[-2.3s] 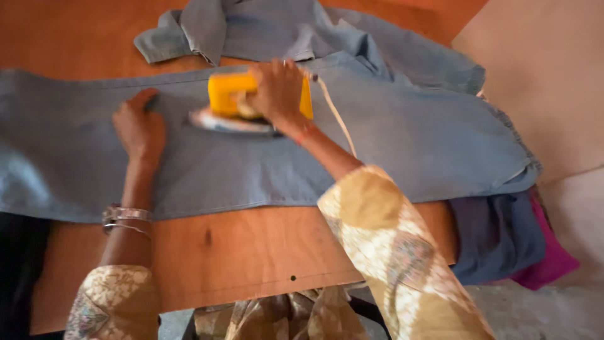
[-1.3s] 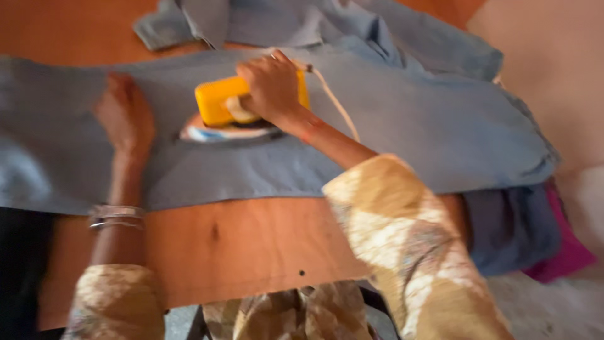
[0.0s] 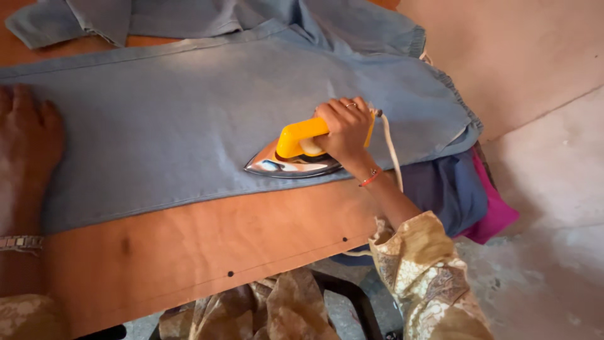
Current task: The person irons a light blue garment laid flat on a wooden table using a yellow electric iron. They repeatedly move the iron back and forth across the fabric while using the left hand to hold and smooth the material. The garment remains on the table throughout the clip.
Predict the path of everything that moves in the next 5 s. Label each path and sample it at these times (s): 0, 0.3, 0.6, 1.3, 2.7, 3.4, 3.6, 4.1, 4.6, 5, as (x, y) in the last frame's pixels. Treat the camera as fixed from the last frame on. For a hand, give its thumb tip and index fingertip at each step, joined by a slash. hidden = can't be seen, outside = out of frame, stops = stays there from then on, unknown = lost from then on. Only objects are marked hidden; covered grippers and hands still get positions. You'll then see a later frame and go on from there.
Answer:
yellow electric iron: (310, 151) (312, 120) (320, 81) (225, 111) (238, 129) (312, 66) (312, 66) (312, 66) (312, 66) (294, 68)
left hand: (41, 107)/(14, 89) (42, 110)/(27, 99) (39, 119)/(24, 113) (183, 135)/(146, 111) (124, 116)/(126, 104) (132, 121)/(128, 101) stops
right hand: (309, 122)/(320, 119) (316, 99)/(324, 93) (331, 60)/(333, 54) (198, 110)/(224, 82) (240, 119)/(228, 105) (310, 36)/(327, 45) (310, 36)/(327, 45) (311, 37)/(325, 43) (311, 35)/(328, 45) (289, 41)/(310, 47)

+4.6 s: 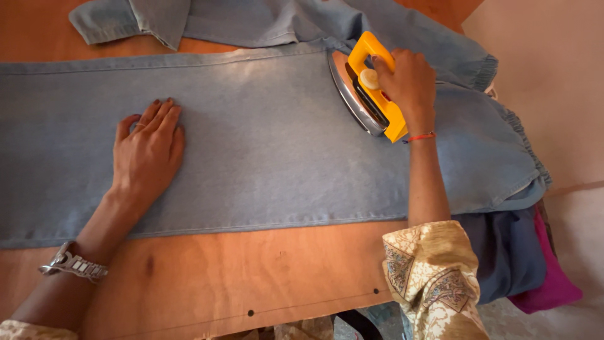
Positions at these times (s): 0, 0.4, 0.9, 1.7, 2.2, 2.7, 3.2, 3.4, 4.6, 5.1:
yellow electric iron: (369, 89) (350, 90) (251, 148) (389, 99) (295, 169) (333, 118) (340, 104) (282, 135) (284, 100) (255, 128)
left hand: (176, 129)/(175, 108) (177, 129)/(175, 108) (152, 119)/(140, 94) (150, 118)/(135, 93) stops
right hand: (375, 57)/(390, 68) (351, 61)/(371, 69) (244, 131)/(264, 112) (389, 70)/(391, 59) (285, 150)/(279, 138) (331, 82)/(336, 71) (328, 83)/(328, 67) (242, 122)/(252, 94) (268, 84)/(268, 48) (241, 112)/(233, 87)

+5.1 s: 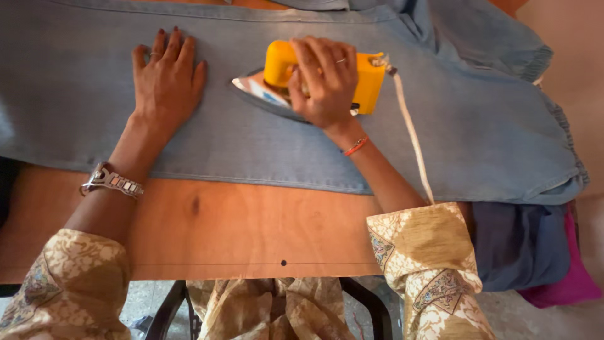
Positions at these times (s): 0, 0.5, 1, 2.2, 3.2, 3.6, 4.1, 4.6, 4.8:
yellow electric iron: (310, 85) (319, 60) (316, 62) (311, 138) (400, 157) (461, 82) (402, 127) (419, 47) (419, 42)
right hand: (298, 68)/(297, 38) (300, 33)/(306, 1) (296, 44)/(303, 10) (301, 142)/(295, 112) (389, 151)/(398, 124) (444, 59)/(467, 35) (381, 123)/(393, 97) (400, 26)/outside (403, 17)/outside

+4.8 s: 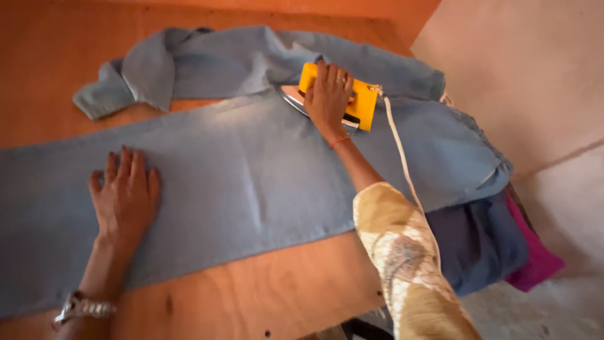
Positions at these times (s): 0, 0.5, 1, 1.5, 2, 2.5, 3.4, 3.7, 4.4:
yellow electric iron: (332, 100) (292, 202) (277, 102) (261, 203) (237, 132) (335, 164) (365, 197) (365, 119) (281, 178)
right hand: (312, 85)/(320, 64) (281, 203)/(274, 179) (252, 91)/(257, 64) (246, 208)/(235, 185) (198, 130)/(212, 93) (321, 165)/(319, 141) (352, 196)/(357, 170) (343, 109)/(351, 89) (270, 180)/(263, 154)

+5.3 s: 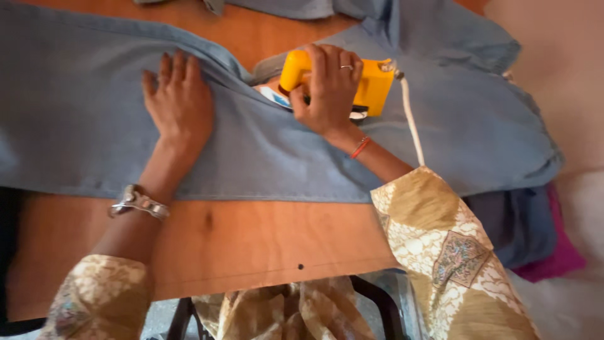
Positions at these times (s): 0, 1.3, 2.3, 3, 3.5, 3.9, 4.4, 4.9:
yellow electric iron: (327, 88) (440, 99) (367, 69) (377, 40) (378, 31) (366, 113) (347, 59) (328, 79)
left hand: (200, 81)/(191, 56) (85, 73)/(65, 53) (220, 98)/(193, 70) (219, 99)/(183, 63) (212, 93)/(171, 55) stops
right hand: (299, 85)/(309, 44) (421, 65)/(442, 56) (359, 44)/(365, 27) (367, 18)/outside (366, 7)/outside (367, 112)/(362, 91) (334, 42)/(335, 13) (318, 73)/(313, 47)

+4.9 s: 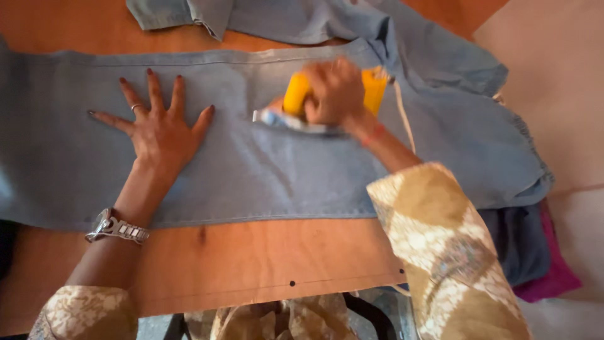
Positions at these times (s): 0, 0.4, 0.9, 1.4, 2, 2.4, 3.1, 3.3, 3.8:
yellow electric iron: (323, 102) (301, 128) (270, 80) (246, 119) (196, 113) (160, 76) (427, 134) (445, 140) (379, 171)
left hand: (210, 112)/(177, 77) (208, 110)/(177, 78) (181, 102)/(153, 75) (107, 84)/(96, 75) outside outside (180, 100)/(160, 80) (199, 115)/(183, 94) unknown
right hand: (313, 96)/(309, 73) (292, 119)/(284, 97) (239, 57)/(241, 35) (226, 109)/(215, 84) (167, 104)/(149, 81) (81, 60)/(101, 22) (403, 107)/(411, 91) (444, 107)/(455, 96) (375, 145)/(374, 141)

